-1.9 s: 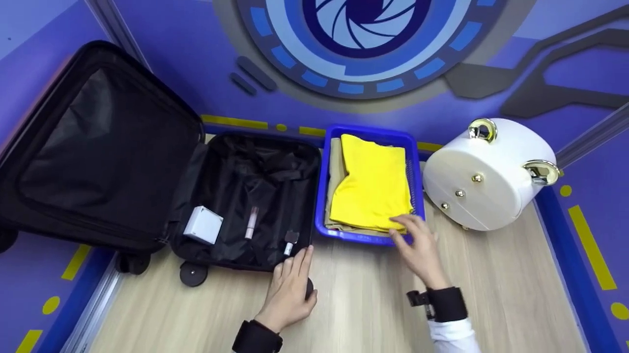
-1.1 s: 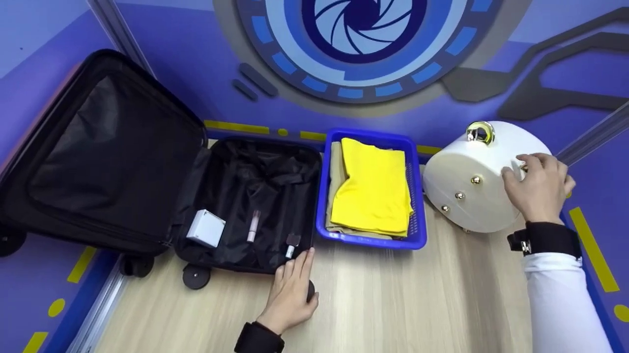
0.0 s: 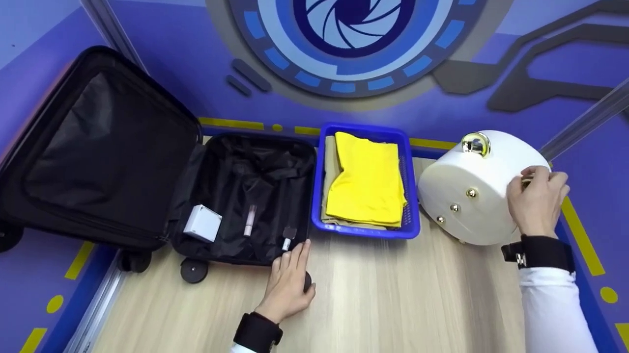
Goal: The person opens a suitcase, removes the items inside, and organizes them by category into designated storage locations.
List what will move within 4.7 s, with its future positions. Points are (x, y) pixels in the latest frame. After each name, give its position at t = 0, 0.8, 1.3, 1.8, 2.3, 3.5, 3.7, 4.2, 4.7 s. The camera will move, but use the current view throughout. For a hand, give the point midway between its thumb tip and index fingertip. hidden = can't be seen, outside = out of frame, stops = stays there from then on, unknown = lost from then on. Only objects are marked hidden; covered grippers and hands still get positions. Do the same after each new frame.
white round cosmetics organizer with gold knobs: (484, 187) (492, 245) (493, 261) (492, 261) (492, 261) (492, 267) (491, 268) (488, 266) (486, 265)
left hand: (315, 266) (315, 266) (317, 264) (409, 272) (474, 276) (441, 298) (439, 301) (434, 300) (356, 225)
right hand: (525, 181) (539, 250) (533, 268) (504, 243) (505, 244) (498, 245) stops

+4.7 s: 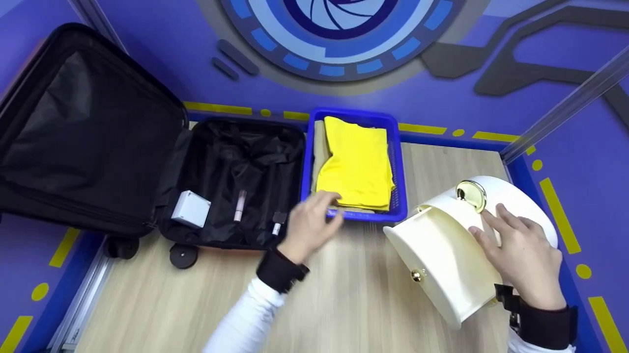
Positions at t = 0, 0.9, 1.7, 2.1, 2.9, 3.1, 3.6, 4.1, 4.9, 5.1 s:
dark red nail polish bottle: (278, 222) hidden hidden hidden (430, 220) (449, 234) hidden hidden (457, 226) (457, 226)
left hand: (344, 209) (289, 218) (288, 209) (310, 192) (436, 227) (453, 238) (443, 255) (444, 250) (421, 271) (419, 280)

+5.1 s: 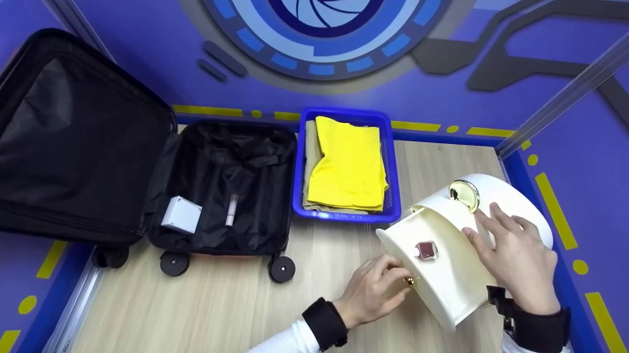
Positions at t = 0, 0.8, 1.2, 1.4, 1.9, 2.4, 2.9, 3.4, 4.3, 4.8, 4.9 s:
left hand: (413, 283) (440, 265) (449, 260) (452, 257) (440, 255) (437, 263) (430, 270) (413, 284) (378, 261) (272, 195) (254, 192)
right hand: (474, 224) (474, 225) (474, 224) (473, 227) (472, 239) stops

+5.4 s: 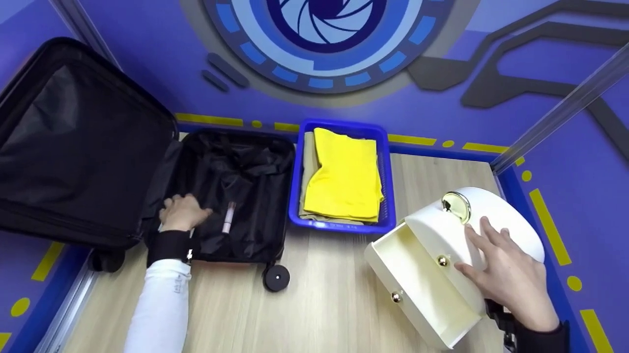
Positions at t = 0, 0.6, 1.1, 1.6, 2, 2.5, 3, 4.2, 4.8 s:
small white box: (184, 224) (190, 228) (196, 211) (194, 211) (224, 189) (296, 200) (375, 215) hidden hidden
left hand: (207, 207) (197, 210) (200, 216) (200, 202) (222, 174) (301, 185) (382, 214) (421, 275) (420, 281)

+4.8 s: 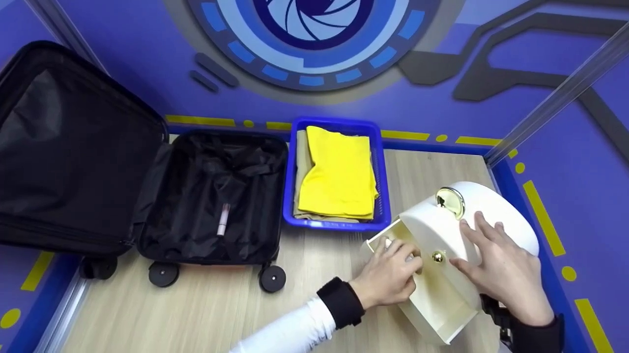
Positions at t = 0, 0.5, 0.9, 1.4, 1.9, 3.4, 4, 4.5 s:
small white box: hidden hidden hidden (407, 268) (396, 259) hidden hidden hidden
left hand: (416, 277) (412, 275) (412, 273) (412, 271) (388, 287) (420, 278) (424, 276) (409, 281)

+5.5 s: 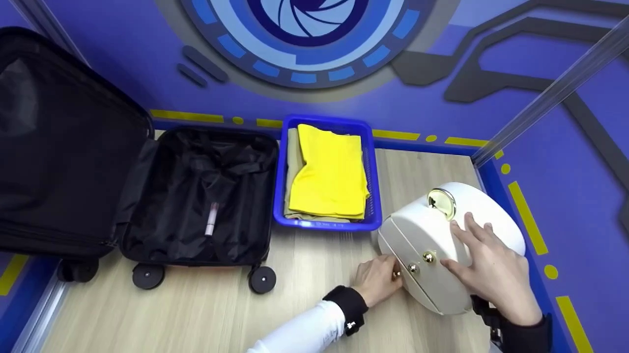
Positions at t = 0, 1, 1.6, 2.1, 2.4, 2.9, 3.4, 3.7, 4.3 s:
pink lip gloss tube: (211, 220) (211, 220) (211, 220) (211, 220) hidden hidden hidden (217, 191) (292, 194)
left hand: (399, 278) (366, 297) (353, 285) (276, 220) (243, 207) (223, 216) (222, 218) (227, 204) (303, 199)

